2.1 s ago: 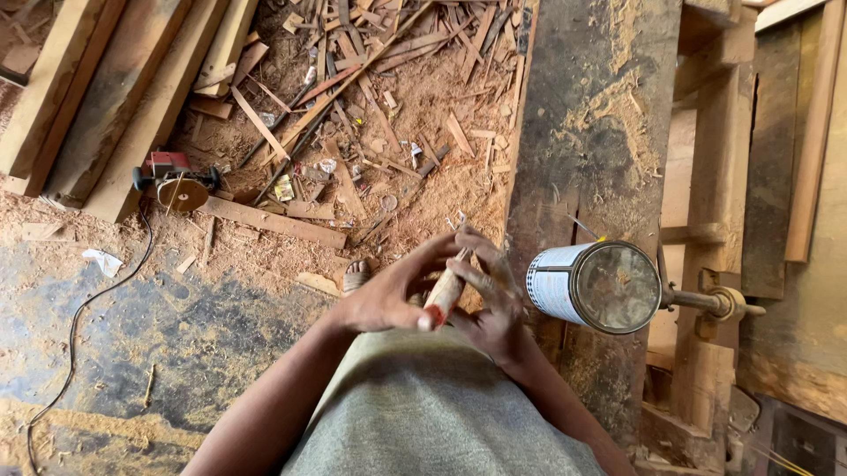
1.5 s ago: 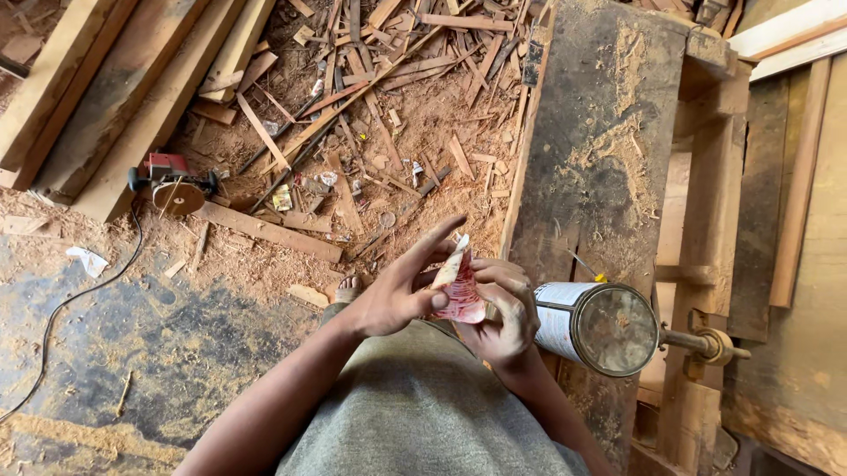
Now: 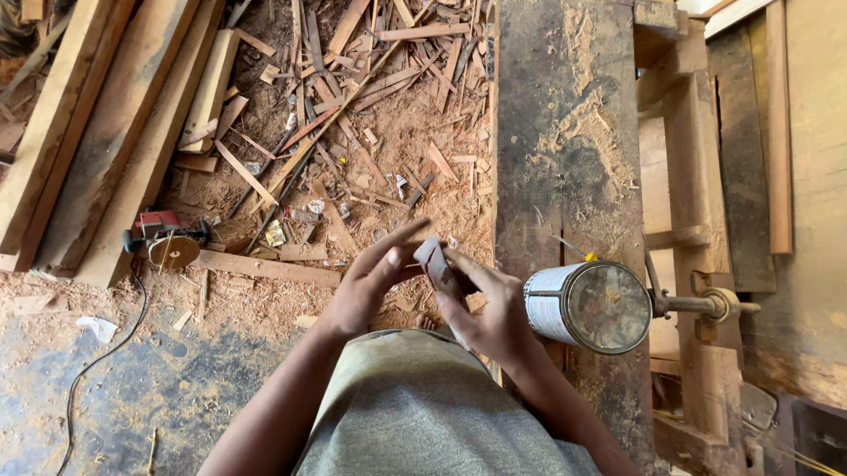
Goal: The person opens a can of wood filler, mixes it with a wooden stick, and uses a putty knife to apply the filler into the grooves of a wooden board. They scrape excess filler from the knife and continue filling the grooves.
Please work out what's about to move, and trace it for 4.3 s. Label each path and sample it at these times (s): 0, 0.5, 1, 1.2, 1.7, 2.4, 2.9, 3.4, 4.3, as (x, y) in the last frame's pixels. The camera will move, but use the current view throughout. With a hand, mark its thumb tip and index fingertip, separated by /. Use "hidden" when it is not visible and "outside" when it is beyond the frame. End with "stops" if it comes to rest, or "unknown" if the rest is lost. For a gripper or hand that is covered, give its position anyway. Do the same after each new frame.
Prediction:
folded red and white sandpaper: (434, 264) (435, 273) (447, 304) (447, 304) (451, 304) (440, 304) (444, 304) (430, 292) (472, 325)
left hand: (400, 260)/(427, 219) (427, 274)/(438, 250) (416, 274)/(435, 252) (412, 272)/(436, 253) (411, 276)/(438, 254) (424, 278)/(439, 284) (423, 276)/(427, 295) (401, 257)/(413, 272) (488, 339)/(492, 327)
right hand: (439, 292)/(448, 251) (438, 286)/(443, 258) (477, 264)/(467, 287) (480, 263)/(468, 279) (494, 259)/(481, 272) (462, 269)/(450, 281) (469, 256)/(465, 284) (459, 256)/(445, 271) (513, 475)/outside

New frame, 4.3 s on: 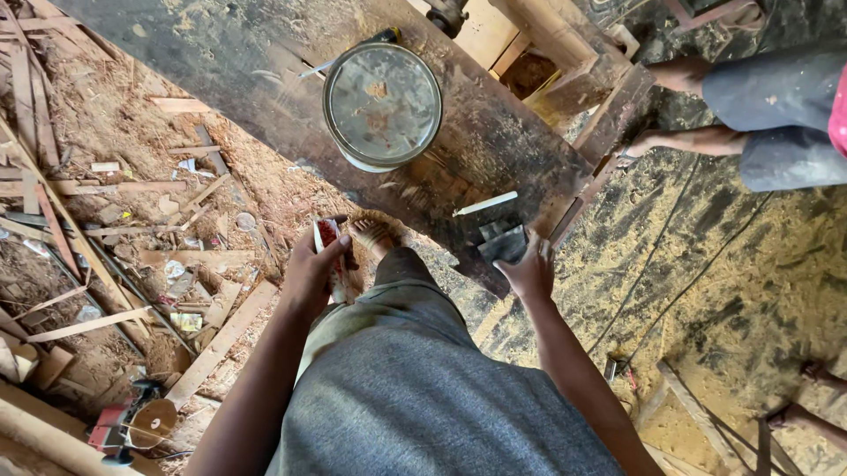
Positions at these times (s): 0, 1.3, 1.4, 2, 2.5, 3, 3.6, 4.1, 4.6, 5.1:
folded red and white sandpaper: (327, 245) (298, 251) (291, 252) (281, 328) (276, 431) outside outside outside outside outside
wood filler can: (380, 116) (380, 116) (380, 116) (375, 123) hidden hidden outside outside outside outside
round metal can lid: (383, 103) (383, 103) (383, 103) (381, 85) hidden hidden outside outside outside outside
dark flat putty scrapers: (502, 243) (359, 244) (354, 244) (317, 292) (277, 397) outside outside outside outside outside
left hand: (347, 240)/(345, 220) (329, 252)/(310, 228) (322, 254)/(301, 230) (299, 312)/(281, 310) (275, 419)/(259, 423) outside outside outside outside outside
right hand: (493, 261)/(538, 230) (367, 239)/(363, 221) (369, 228)/(369, 207) (381, 146)/(357, 26) unknown

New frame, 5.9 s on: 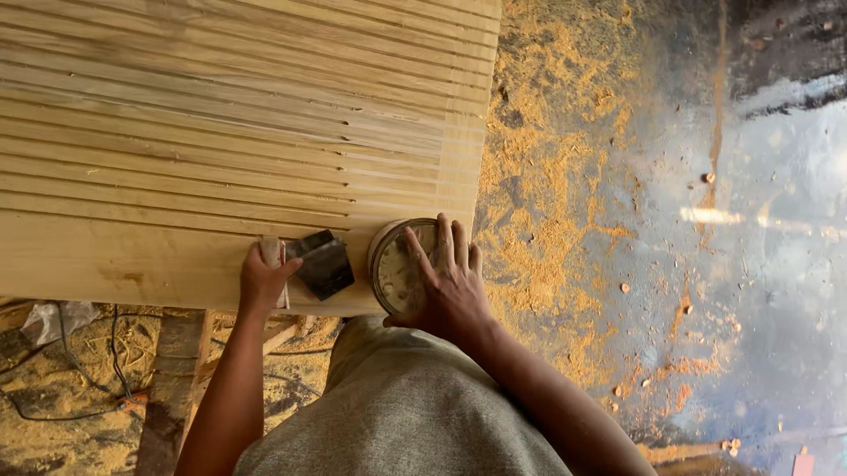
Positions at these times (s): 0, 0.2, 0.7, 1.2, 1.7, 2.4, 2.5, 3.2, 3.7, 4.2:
folded red and white sandpaper: (274, 262) (273, 258) (333, 293) (333, 298) (318, 290) (326, 312) (326, 317) (290, 247) (305, 261) (305, 261)
round metal can lid: (413, 268) (416, 271) (418, 271) (418, 275) (445, 264) (318, 172) (324, 184) (336, 187) stops
left hand: (299, 261)/(278, 253) (299, 258)/(270, 252) (350, 278)/(326, 277) (356, 289)/(333, 285) (341, 280)/(319, 273) (337, 301)/(318, 290) (324, 305)/(315, 292) (309, 255)/(255, 244) (368, 366)/(354, 365) (429, 474)/(429, 462)
right hand: (391, 327)/(411, 227) (403, 317)/(416, 228) (432, 296)/(415, 226) (429, 287)/(409, 211) (489, 257)/(486, 244) (346, 172)/(341, 162) (353, 192)/(341, 176) (500, 234)/(504, 222) (481, 275)/(489, 273) (428, 394)/(439, 377)

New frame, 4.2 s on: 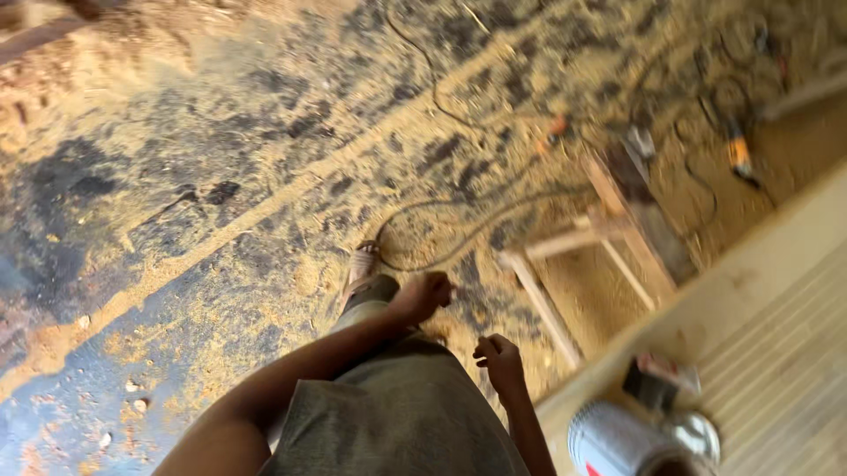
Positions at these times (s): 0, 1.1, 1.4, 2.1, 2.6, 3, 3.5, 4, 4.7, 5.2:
left hand: (455, 287)/(450, 290) (284, 89)/(284, 111) outside outside outside outside outside outside outside outside
right hand: (483, 334)/(476, 349) (420, 18)/(412, 31) outside outside outside outside outside outside outside outside

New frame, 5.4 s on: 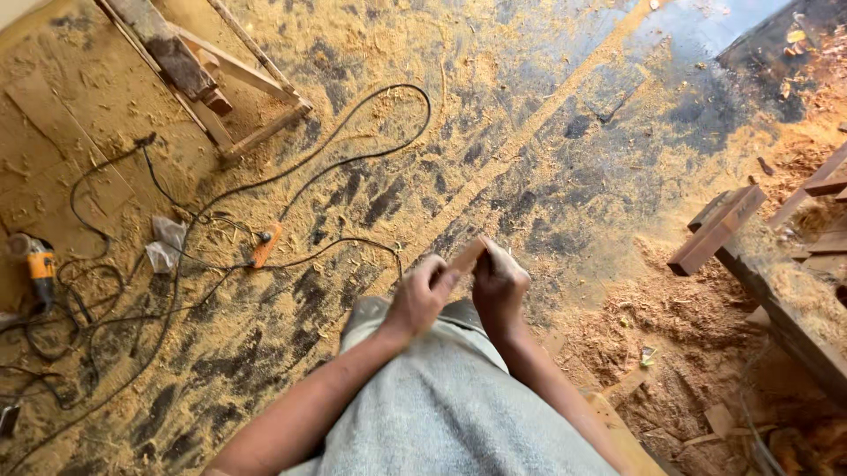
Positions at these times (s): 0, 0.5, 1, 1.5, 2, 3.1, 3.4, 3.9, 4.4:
thin wooden strip: (457, 264) (353, 140) (462, 4) outside outside outside outside outside outside
left hand: (453, 272)/(447, 282) (422, 148)/(415, 151) outside outside outside outside outside outside outside
right hand: (482, 249)/(481, 238) (468, 168)/(466, 176) (502, 22)/(533, 8) outside outside outside outside outside outside

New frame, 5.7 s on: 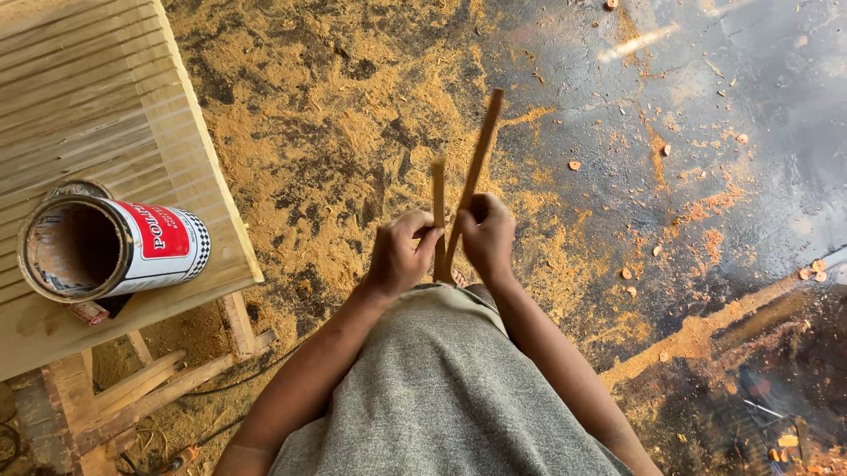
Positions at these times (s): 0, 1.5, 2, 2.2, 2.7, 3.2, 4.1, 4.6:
thin wooden strip: (474, 178) (472, 182) (505, 177) (510, 173) (502, 188) (515, 219) (549, 183) (427, 197)
shorter wooden stick: (438, 212) (466, 182) (458, 187) (455, 187) (479, 175) (532, 189) (545, 155) (623, 164)
left hand: (439, 227)/(435, 232) (487, 198)/(481, 209) (499, 215)/(494, 222) (500, 216)/(497, 221) (510, 204)/(503, 213) (545, 203)/(535, 209) (573, 199)/(557, 203) (429, 192)/(445, 205)
right hand: (464, 213)/(466, 208) (499, 247)/(490, 242) (501, 247)/(494, 256) (501, 242)/(494, 250) (506, 228)/(499, 242) (549, 249)/(539, 259) (584, 227)/(571, 237) (661, 164)/(654, 172)

